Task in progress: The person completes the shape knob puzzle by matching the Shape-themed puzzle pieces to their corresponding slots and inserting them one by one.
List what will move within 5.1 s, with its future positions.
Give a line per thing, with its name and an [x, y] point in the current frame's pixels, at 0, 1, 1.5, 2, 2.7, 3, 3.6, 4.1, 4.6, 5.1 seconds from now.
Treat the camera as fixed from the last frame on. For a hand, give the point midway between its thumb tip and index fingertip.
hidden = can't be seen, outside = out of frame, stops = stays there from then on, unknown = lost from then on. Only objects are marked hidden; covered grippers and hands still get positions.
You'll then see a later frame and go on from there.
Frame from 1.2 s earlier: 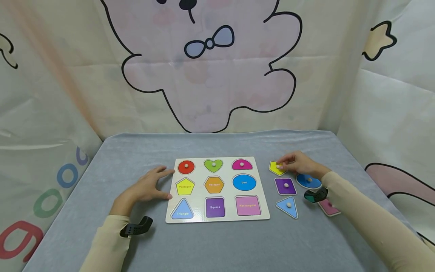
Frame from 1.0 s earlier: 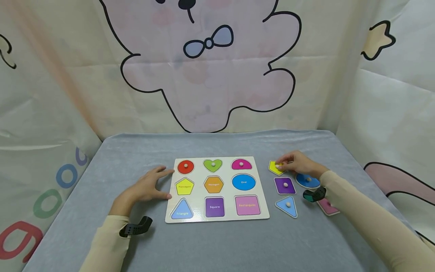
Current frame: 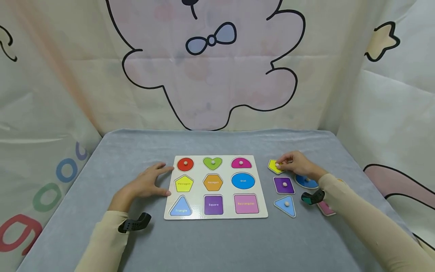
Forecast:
yellow pentagon puzzle piece: [276, 166] [267, 163] [261, 166] [255, 166] [242, 166] [238, 168] [229, 169] [223, 172] [214, 174] [208, 174]
right hand: [280, 166] [271, 164] [265, 167] [259, 167] [246, 167] [241, 168] [231, 170] [225, 173] [217, 174] [210, 175]

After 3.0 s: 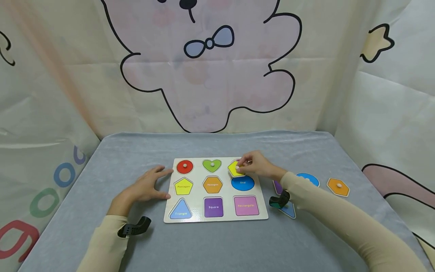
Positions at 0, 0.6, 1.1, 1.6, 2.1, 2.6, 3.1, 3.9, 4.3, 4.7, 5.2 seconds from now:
yellow pentagon puzzle piece: [237, 169] [228, 171] [222, 173] [214, 176] [207, 176] [198, 179] [188, 183] [183, 186] stops
right hand: [240, 170] [231, 172] [225, 174] [217, 176] [209, 177] [200, 180] [190, 185] [184, 188] [183, 188] [184, 185] [195, 181]

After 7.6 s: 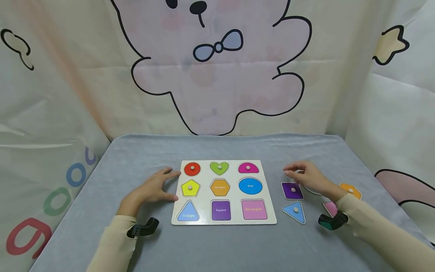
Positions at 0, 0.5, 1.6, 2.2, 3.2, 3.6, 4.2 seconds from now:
right hand: [288, 173] [302, 174] [326, 177] [342, 179] [356, 192] [355, 193] [349, 186]

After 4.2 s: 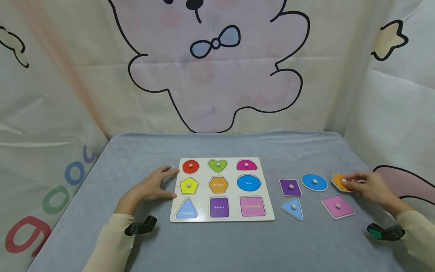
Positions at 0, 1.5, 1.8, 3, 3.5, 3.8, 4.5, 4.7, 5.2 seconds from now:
orange hexagon puzzle piece: [343, 182] [298, 170] [293, 169] [280, 167] [268, 167] [261, 168] [242, 174] [238, 177] [227, 181]
right hand: [347, 183] [303, 170] [297, 169] [284, 168] [272, 169] [265, 169] [245, 175] [241, 177] [229, 182]

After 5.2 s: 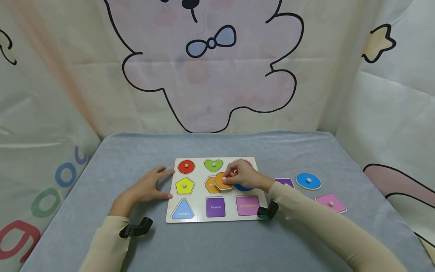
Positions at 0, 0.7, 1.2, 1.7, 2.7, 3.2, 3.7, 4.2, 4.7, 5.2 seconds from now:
orange hexagon puzzle piece: [224, 181] [214, 184] stops
right hand: [226, 182] [217, 185] [216, 185] [216, 186] [237, 173] [260, 173] [277, 172] [291, 171] [304, 173] [309, 172]

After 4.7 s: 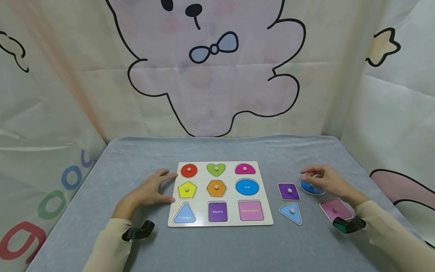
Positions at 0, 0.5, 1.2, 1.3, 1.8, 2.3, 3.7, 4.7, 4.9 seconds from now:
blue oval puzzle piece: [313, 187] [313, 187] [313, 186] [313, 186] [312, 186] [312, 184] [291, 174] [268, 178] [264, 179]
right hand: [308, 177] [313, 177] [317, 185] [318, 186] [317, 187] [316, 184] [295, 175] [271, 179] [268, 181]

